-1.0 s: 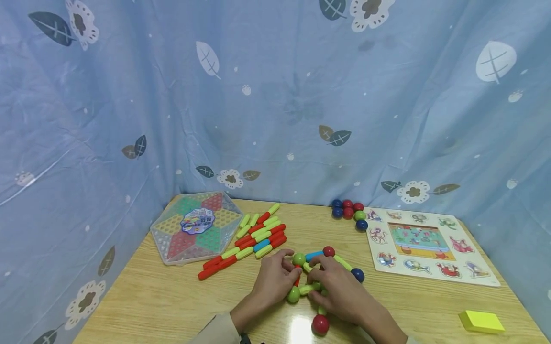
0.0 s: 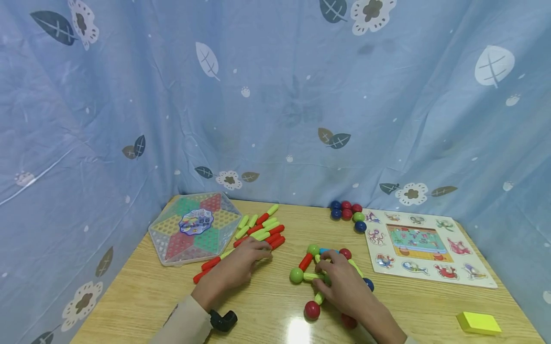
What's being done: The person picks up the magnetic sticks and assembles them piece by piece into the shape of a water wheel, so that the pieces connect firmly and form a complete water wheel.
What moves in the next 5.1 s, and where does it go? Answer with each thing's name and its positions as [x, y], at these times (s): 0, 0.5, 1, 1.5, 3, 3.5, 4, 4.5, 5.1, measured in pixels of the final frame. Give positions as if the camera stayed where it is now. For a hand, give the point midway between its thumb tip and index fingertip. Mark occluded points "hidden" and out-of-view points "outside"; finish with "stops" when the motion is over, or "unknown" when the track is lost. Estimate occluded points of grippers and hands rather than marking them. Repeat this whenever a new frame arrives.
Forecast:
red magnetic stick: [306, 262] [305, 262] [304, 254] [305, 252] [328, 246] [334, 248] [335, 247] [332, 249] [337, 255]
yellow-green magnetic stick: [264, 259] [265, 263] [283, 264] [289, 270] [306, 255] [310, 255] [310, 251] stops
red magnetic stick: [277, 243] [277, 243] [277, 243] [277, 243] hidden [269, 251] [288, 264] [296, 272] [291, 267]
left hand: [266, 261] [267, 263] [285, 266] [292, 267] [277, 254] [273, 254] [289, 268] [297, 276] [291, 263]
right hand: [316, 281] [323, 289] [313, 288] [309, 287] [325, 281] [328, 281] [324, 279] [315, 282] [309, 284]

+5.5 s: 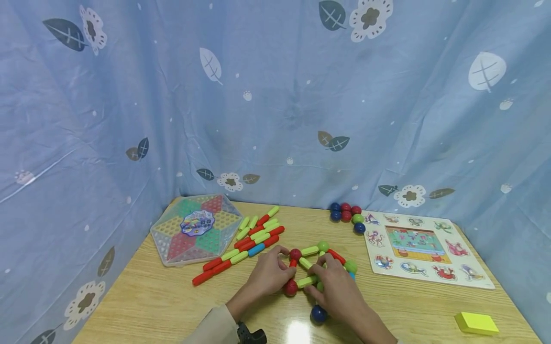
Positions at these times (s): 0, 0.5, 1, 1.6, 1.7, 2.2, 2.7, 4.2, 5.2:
red magnetic stick: [337, 257] [338, 257] [334, 255] [334, 255] [334, 255] [336, 256] hidden [346, 263] [351, 269]
yellow-green magnetic stick: [310, 251] [311, 250] [311, 250] [311, 250] [311, 250] [314, 250] [323, 247] [325, 245] [332, 247]
red magnetic stick: [293, 267] [294, 269] [294, 269] [294, 269] [294, 269] [294, 266] [298, 252] [300, 248] [306, 246]
red magnetic stick: [202, 278] [202, 278] [202, 278] [209, 287] [209, 288] [235, 278] [283, 272] [290, 272] [293, 268]
left hand: [294, 265] [287, 262] [212, 268] [213, 286] [216, 290] [240, 286] [286, 287] [289, 274] [292, 269]
right hand: [308, 286] [310, 280] [326, 280] [325, 282] [324, 282] [322, 281] [317, 276] [309, 275] [311, 275]

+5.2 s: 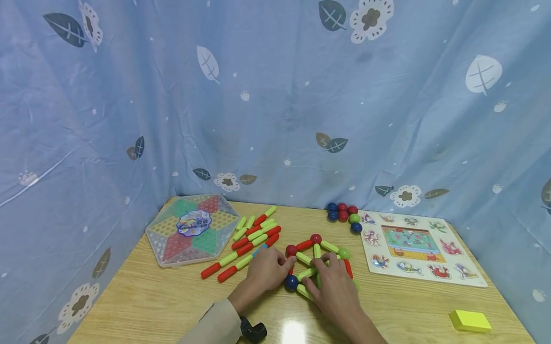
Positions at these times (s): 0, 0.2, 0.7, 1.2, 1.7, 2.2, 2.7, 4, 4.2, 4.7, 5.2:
red magnetic stick: [227, 274] [227, 274] [227, 274] [227, 274] [227, 274] [227, 274] [228, 279] [319, 254] stops
dark blue magnetic ball: [356, 227] [356, 227] [356, 227] [356, 227] [356, 227] [356, 227] [356, 227] [356, 227] [356, 227] [357, 229] [325, 245]
left hand: [290, 269] [290, 270] [291, 270] [292, 266] [292, 262] [247, 264] [234, 278] [323, 260] stops
right hand: [308, 275] [308, 275] [308, 274] [328, 262] [346, 255] [346, 255] [346, 256] [346, 255] [357, 241] [358, 229] [329, 244]

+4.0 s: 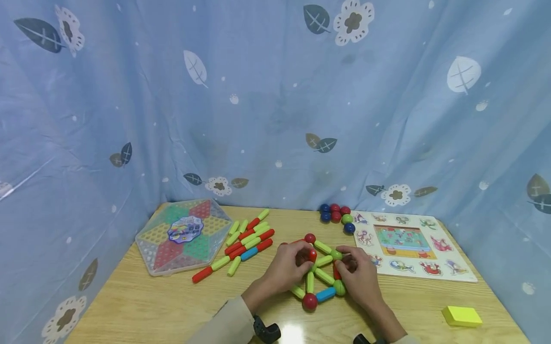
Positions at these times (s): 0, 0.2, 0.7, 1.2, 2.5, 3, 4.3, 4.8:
dark blue magnetic ball: [349, 228] [349, 228] [350, 230] [318, 246] [315, 256] stops
yellow-green magnetic stick: [234, 266] [234, 266] [234, 266] [234, 266] [235, 269] [266, 260] [277, 264] [278, 265]
green magnetic ball: [347, 219] [347, 219] [347, 219] [347, 219] [347, 219] [347, 219] [346, 219] [325, 216]
left hand: [317, 262] [317, 263] [318, 261] [318, 261] [236, 271] [269, 262] [283, 269] [283, 270]
right hand: [340, 256] [351, 241] [351, 230] [323, 245] [333, 256] [333, 257] [349, 219] [330, 215]

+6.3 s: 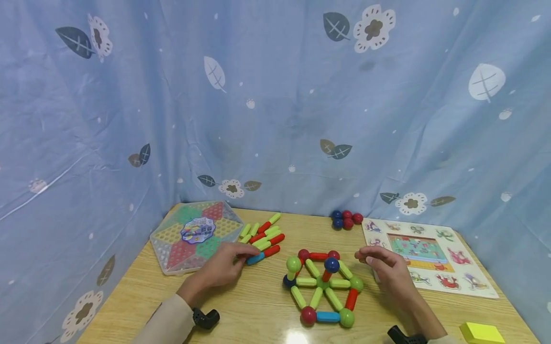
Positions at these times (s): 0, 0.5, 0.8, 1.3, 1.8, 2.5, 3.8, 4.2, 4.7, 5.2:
yellow-green magnetic stick: [291, 274] [291, 274] [291, 274] hidden hidden [293, 281] [297, 292] stops
green magnetic ball: [294, 265] [294, 265] [294, 265] [294, 262] [296, 264] [295, 269] [299, 280] stops
light blue magnetic stick: [256, 258] [260, 269] [264, 253] [312, 256] [312, 264] [314, 268] [317, 274] stops
red magnetic stick: [272, 250] [272, 250] [272, 250] [272, 250] [272, 250] [272, 250] [302, 255] stops
dark red magnetic ball: [348, 224] [348, 224] [348, 224] [348, 224] [348, 224] [348, 224] [348, 224] [348, 224] [348, 225] [325, 234]
left hand: [254, 259] [264, 271] [268, 257] [318, 258] [317, 267] [296, 287] [303, 258] [306, 261] stops
right hand: [364, 256] [364, 260] [362, 261] [345, 269] [325, 275] [340, 276] [346, 275] [351, 256] [349, 224] [329, 233]

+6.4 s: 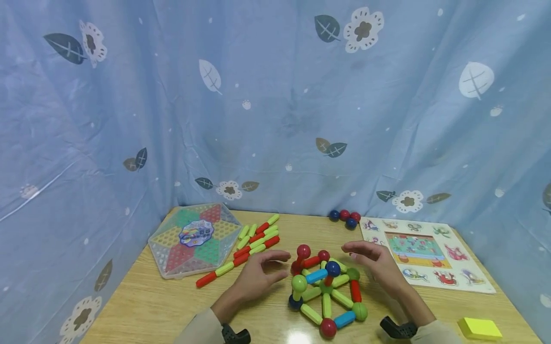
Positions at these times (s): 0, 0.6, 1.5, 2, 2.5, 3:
red magnetic stick: [206, 279] [205, 281] [249, 266] [298, 263] [301, 267] [302, 267]
left hand: [289, 265] [206, 283] [253, 267] [303, 262] [308, 268] [304, 274]
right hand: [350, 252] [348, 265] [346, 266] [347, 267] [347, 267] [342, 274]

